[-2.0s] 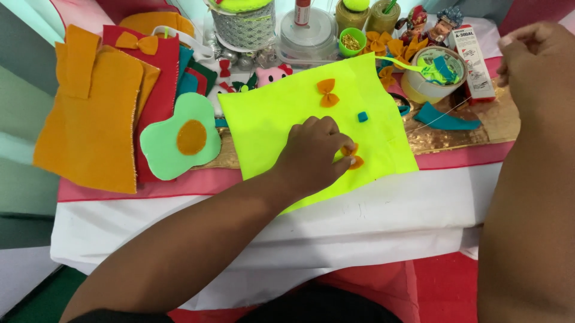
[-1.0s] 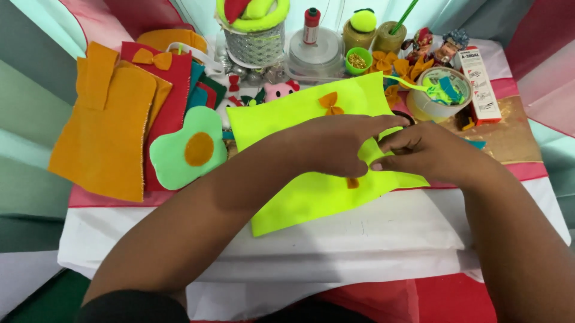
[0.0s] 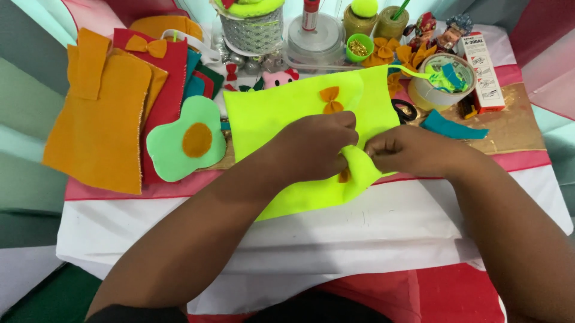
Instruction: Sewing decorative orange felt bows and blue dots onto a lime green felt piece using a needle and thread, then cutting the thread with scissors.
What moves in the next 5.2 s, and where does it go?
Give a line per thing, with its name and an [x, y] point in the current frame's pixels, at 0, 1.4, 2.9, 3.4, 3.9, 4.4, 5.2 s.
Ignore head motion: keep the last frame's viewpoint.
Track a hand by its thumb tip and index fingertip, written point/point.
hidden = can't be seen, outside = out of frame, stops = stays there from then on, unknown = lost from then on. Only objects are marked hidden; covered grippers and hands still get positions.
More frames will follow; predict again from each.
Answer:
needle and thread: hidden hidden [359, 135] [350, 147] hidden hidden [352, 146]
left hand: [335, 157]/[344, 148] [342, 155]/[353, 141] [336, 147]/[345, 138] [339, 151]/[349, 132] [340, 151]/[348, 140] [356, 127]/[337, 149] [344, 140]/[350, 139]
right hand: [380, 158]/[370, 169] [363, 157]/[349, 159] [369, 139]/[358, 143] [361, 147]/[354, 150] [364, 152]/[350, 152] [365, 147]/[350, 150] [359, 156]/[351, 153]

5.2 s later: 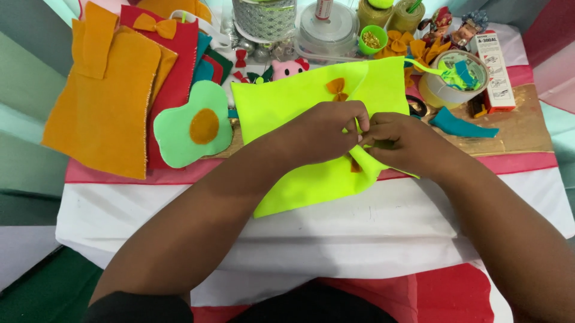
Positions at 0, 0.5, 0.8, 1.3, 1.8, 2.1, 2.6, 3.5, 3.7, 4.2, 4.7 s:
lime green felt piece with orange bows: [316, 135] [318, 135] [319, 135] [318, 134] [318, 133] [321, 137] [319, 136] [325, 134] [327, 131] stops
needle and thread: [361, 140] [371, 143] [387, 141] [370, 129] hidden hidden hidden [441, 104] [462, 96] stops
left hand: [355, 133]/[361, 132] [354, 133]/[362, 134] [360, 141]/[364, 132] [346, 150]/[360, 141] [347, 150]/[360, 145] [346, 152]/[361, 147] [345, 149]/[363, 145] [345, 155]/[386, 121] [349, 156]/[373, 126] [360, 164]/[364, 142] [357, 169]/[367, 138]
right hand: [368, 150]/[360, 147] [379, 146]/[371, 142] [393, 139]/[386, 137] [391, 132]/[373, 126] [370, 142]/[362, 143] [370, 149]/[356, 145] [375, 145]/[358, 143] [456, 109]/[447, 107] [479, 104]/[467, 104] [480, 102]/[466, 102] [482, 99]/[470, 100]

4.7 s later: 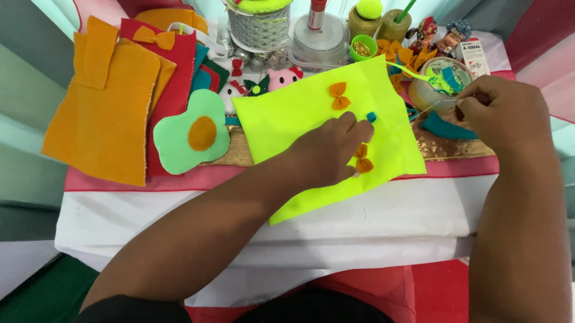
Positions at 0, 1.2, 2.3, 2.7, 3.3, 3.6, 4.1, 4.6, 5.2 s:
needle and thread: [455, 100] [451, 101] [449, 101] [450, 102] [457, 93] [471, 89] [395, 123] hidden hidden
left hand: [353, 172]/[363, 142] [353, 145]/[361, 147] [356, 167]/[376, 158] [343, 174]/[350, 186] [329, 170]/[335, 171] [354, 163]/[357, 160] [347, 176]/[350, 174] [349, 165]/[350, 164] [356, 158]/[350, 156]
right hand: [470, 103]/[459, 104] [464, 105]/[452, 104] [462, 106]/[450, 105] [463, 106]/[452, 105] [462, 93]/[465, 95] [475, 89]/[482, 88] [395, 120]/[393, 123] [367, 131]/[355, 137] [378, 161]/[363, 158]

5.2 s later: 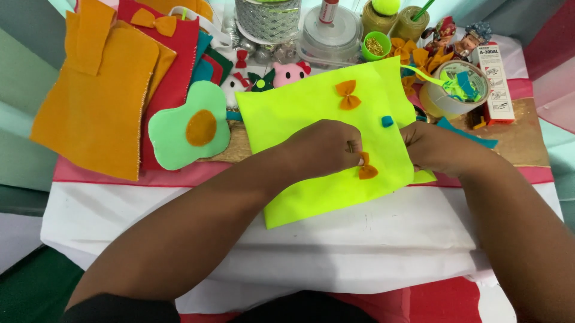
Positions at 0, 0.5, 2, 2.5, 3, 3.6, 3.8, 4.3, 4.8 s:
left hand: [359, 161]/[354, 159] [357, 156]/[355, 157] [353, 164]/[365, 164] [358, 162]/[369, 163] [356, 157]/[371, 159] [357, 156]/[367, 155] [358, 157]/[364, 154] [362, 154]/[365, 141] [376, 143]/[364, 121]
right hand: [382, 166]/[367, 161] [386, 168]/[377, 162] [380, 165]/[367, 160] [376, 165]/[365, 161] [385, 162]/[373, 158] [393, 144]/[379, 141] [389, 140]/[377, 141] [380, 145]/[364, 148] [381, 154]/[371, 152]

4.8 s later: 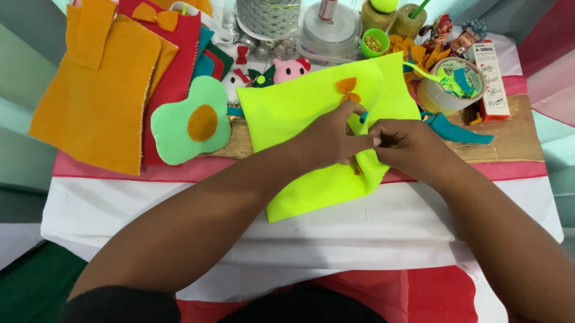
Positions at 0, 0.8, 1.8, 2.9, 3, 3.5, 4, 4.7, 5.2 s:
lime green felt piece with orange bows: [323, 134] [328, 133] [333, 138] [341, 133] [341, 133] [342, 134] [342, 134] [345, 137] [346, 137]
needle and thread: hidden hidden hidden [478, 96] [477, 95] [469, 96] [470, 93] [494, 126] [473, 111]
left hand: [377, 137]/[364, 117] [370, 150]/[361, 117] [362, 164]/[360, 138] [378, 175]/[369, 153] [379, 175]/[369, 151] [374, 150]/[366, 154] [375, 155]/[367, 149] [382, 163]/[423, 121] [397, 150]/[406, 130]
right hand: [381, 149]/[372, 147] [375, 157]/[361, 158] [397, 155]/[390, 158] [484, 94]/[487, 97] [484, 94]/[487, 95] [479, 93]/[479, 98] [480, 91]/[483, 93] [497, 120]/[506, 120] [479, 107]/[480, 106]

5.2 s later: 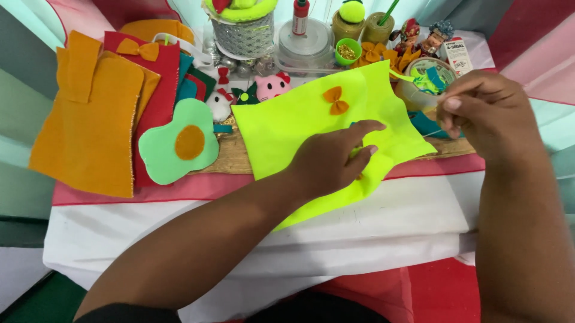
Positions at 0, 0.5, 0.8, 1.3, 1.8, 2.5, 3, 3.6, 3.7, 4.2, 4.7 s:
lime green felt piece with orange bows: [325, 142] [319, 144] [309, 145] [308, 145] [309, 148] [308, 145] [306, 148] stops
needle and thread: [440, 107] [425, 106] [429, 95] [407, 85] [383, 113] [352, 147] [357, 144] [365, 126] [362, 118] [369, 143] hidden
black-handled scissors: hidden hidden hidden [397, 111] [400, 117] [405, 168] [376, 191] [437, 159] [421, 162] stops
left hand: [373, 150]/[381, 131] [366, 162]/[338, 171] [348, 145]/[321, 152] [344, 154]/[337, 162] [344, 149]/[338, 160] [345, 147]/[347, 152] [350, 144]/[353, 149] [360, 126]/[368, 123] [357, 120]/[365, 118] [359, 135]/[368, 136] [293, 104]/[297, 72]
right hand: [445, 103]/[446, 102] [432, 101]/[432, 99] [441, 91]/[445, 87] [427, 91]/[413, 81] [388, 129]/[386, 113] [411, 189]/[406, 158] [378, 204]/[377, 180] [438, 174]/[439, 154] [428, 170]/[427, 158] [385, 147]/[381, 143] [452, 149]/[447, 135]

